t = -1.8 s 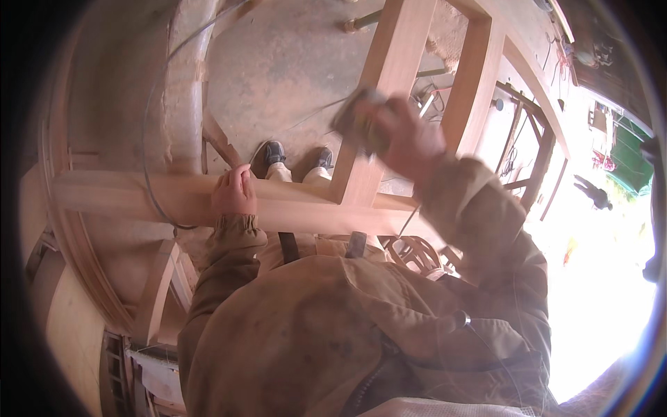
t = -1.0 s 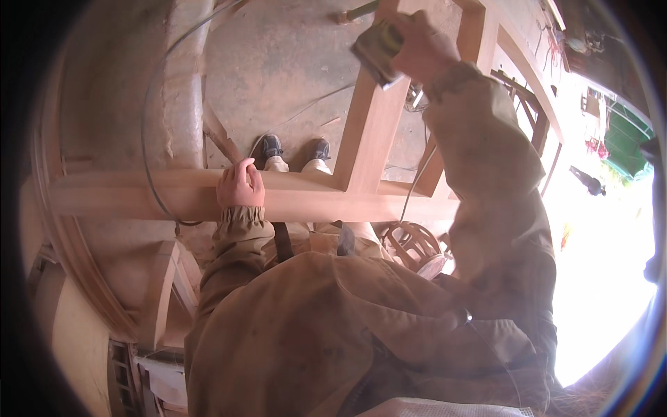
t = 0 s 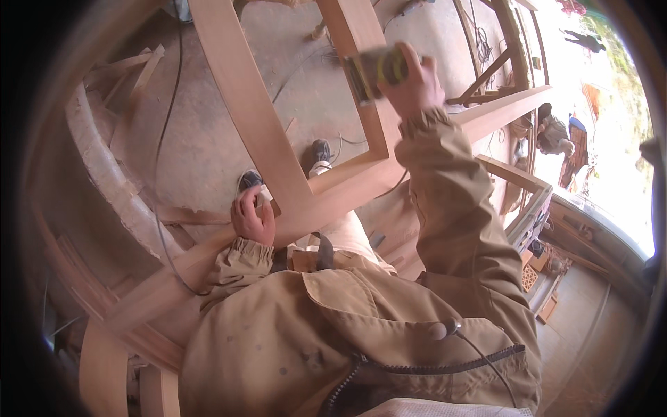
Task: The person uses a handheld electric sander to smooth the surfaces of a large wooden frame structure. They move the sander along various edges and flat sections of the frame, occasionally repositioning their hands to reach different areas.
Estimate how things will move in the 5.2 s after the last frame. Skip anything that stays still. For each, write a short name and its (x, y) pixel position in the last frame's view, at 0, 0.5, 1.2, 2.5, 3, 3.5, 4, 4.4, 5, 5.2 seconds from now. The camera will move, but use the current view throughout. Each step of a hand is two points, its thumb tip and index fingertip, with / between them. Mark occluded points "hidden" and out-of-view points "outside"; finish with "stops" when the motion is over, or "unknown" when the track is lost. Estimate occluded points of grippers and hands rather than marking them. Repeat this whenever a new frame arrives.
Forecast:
green and grey electric palm sander: (375, 73) (390, 130) (385, 129) outside (402, 75) (397, 56) (398, 49) (417, 111) (404, 68) outside
left hand: (265, 200)/(258, 185) (270, 141)/(267, 130) (255, 136)/(241, 127) (240, 138)/(227, 143) (235, 143)/(225, 150) (225, 139)/(214, 147) (221, 132)/(210, 142) (222, 132)/(212, 139) (218, 144)/(208, 155) (221, 147)/(210, 158)
right hand: (381, 80)/(397, 45) (393, 146)/(393, 122) (393, 152)/(374, 127) outside (411, 97)/(417, 62) (407, 69)/(418, 34) (406, 61)/(417, 24) (432, 121)/(436, 92) (420, 78)/(420, 50) outside

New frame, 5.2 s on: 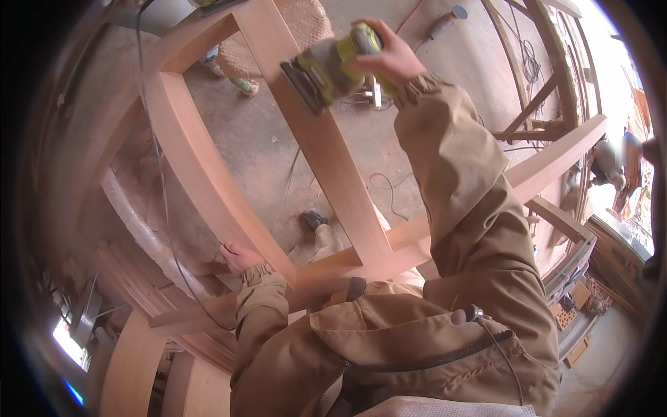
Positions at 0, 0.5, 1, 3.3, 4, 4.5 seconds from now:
green and grey electric palm sander: (330, 69) (324, 87) (244, 38) (352, 237) (338, 294) (315, 304)
left hand: (225, 242)/(222, 243) (230, 244)/(228, 244) (231, 240)/(227, 238) (225, 229)/(225, 228) (229, 250)/(229, 243) (240, 281)/(241, 277)
right hand: (350, 63)/(353, 27) (347, 96)/(343, 47) (215, 56)/(205, 38) (363, 238)/(361, 219) (357, 312)/(330, 310) (335, 307)/(306, 299)

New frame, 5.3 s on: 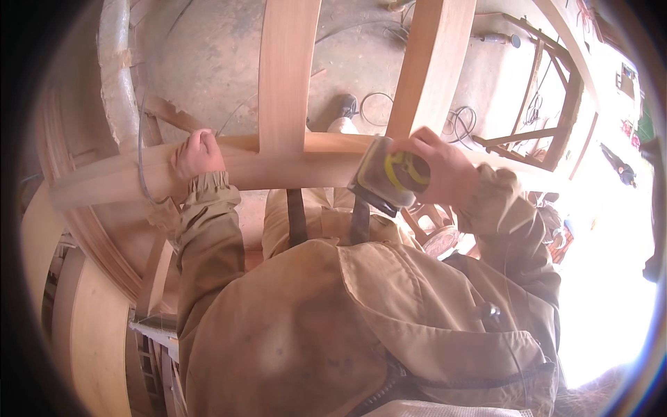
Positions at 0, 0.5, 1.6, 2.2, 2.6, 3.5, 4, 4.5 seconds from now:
green and grey electric palm sander: (390, 175) (380, 144) (348, 172) (340, 188) (249, 200) (137, 160) (207, 136) (228, 151)
left hand: (205, 131)/(209, 132) (202, 132)/(203, 134) (209, 129)/(212, 130) (203, 127)/(204, 120) (161, 156)/(150, 148) (101, 159)/(103, 159) stops
right hand: (410, 192)/(386, 151) (400, 140)/(362, 99) (376, 194)/(346, 166) (362, 209)/(340, 186) (269, 206)/(230, 185) (148, 161)/(130, 126) (213, 129)/(209, 81) (240, 157)/(234, 95)

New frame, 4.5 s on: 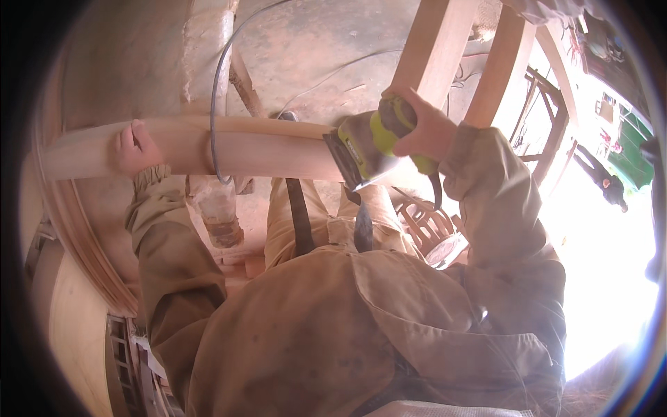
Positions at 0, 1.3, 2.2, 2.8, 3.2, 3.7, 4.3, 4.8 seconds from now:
green and grey electric palm sander: (371, 143) (334, 143) (259, 115) (118, 117) (220, 107) (57, 152) (97, 117) (51, 133)
left hand: (133, 126)/(133, 126) (114, 167)/(118, 168) (114, 165)/(120, 167) (115, 172)/(120, 171) (116, 172)/(118, 169) (122, 170)/(126, 169) (132, 164)/(135, 165) (130, 165)/(140, 168)
right hand: (395, 151)/(384, 95) (376, 158)/(346, 105) (303, 106)/(253, 60) (123, 106)/(109, 79) (233, 94)/(208, 58) (55, 152)/(40, 140) (97, 104)/(85, 84) unknown

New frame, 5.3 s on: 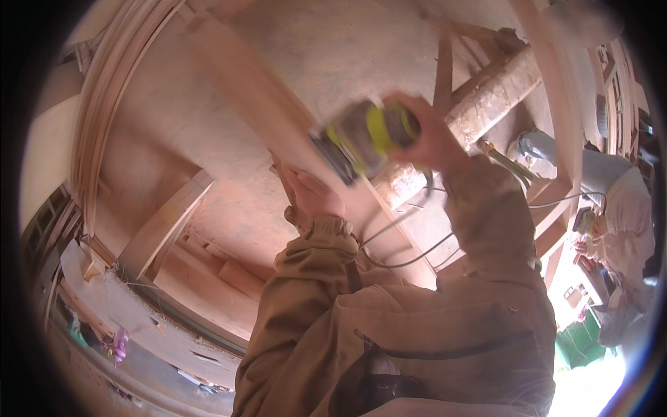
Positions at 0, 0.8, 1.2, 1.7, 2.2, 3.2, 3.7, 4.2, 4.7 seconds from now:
green and grey electric palm sander: (363, 138) (433, 257) (473, 289) (474, 328) (451, 340) (479, 331) (475, 328) (481, 330) (483, 336)
left hand: (299, 172)/(283, 161) (275, 146)/(261, 143) (330, 211)/(330, 199) (378, 284)/(379, 271) (428, 309)/(431, 304) (448, 278)/(440, 273) (443, 272)/(434, 268) (464, 286)/(463, 278) (470, 320)/(471, 317)
right hand: (387, 154)/(384, 101) (445, 268)/(452, 239) (475, 313)/(503, 291) (468, 337)/(489, 329) (443, 346)/(462, 342) (477, 335)/(490, 328) (466, 335)/(479, 325) (479, 333)/(490, 325) (481, 339)/(492, 331)

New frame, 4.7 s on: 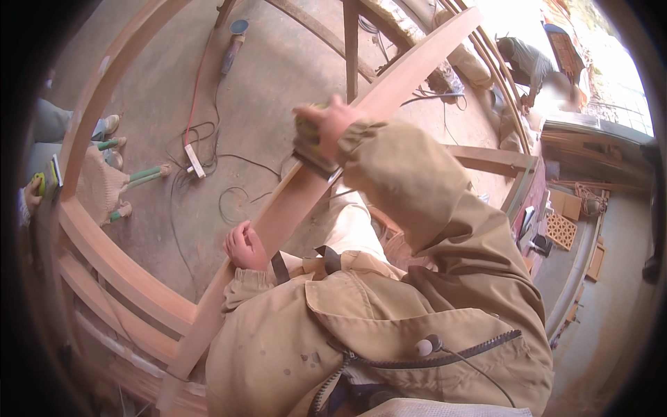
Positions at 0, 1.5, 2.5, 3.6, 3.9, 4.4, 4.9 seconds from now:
green and grey electric palm sander: (316, 141) (448, 23) (450, 11) (472, 13) (468, 15) (472, 16) (476, 20)
left hand: (251, 226)/(248, 221) (346, 99)/(344, 101) (340, 100)/(340, 107) (341, 95)/(340, 105) (336, 98)/(335, 106) (339, 95)/(338, 104) (327, 116)/(322, 113)
right hand: (326, 143)/(301, 111) (456, 33)/(449, 9) (453, 11)/outside (479, 21)/(482, 5) (475, 22)/(478, 6) (478, 25)/(482, 9) (477, 32)/(478, 12)

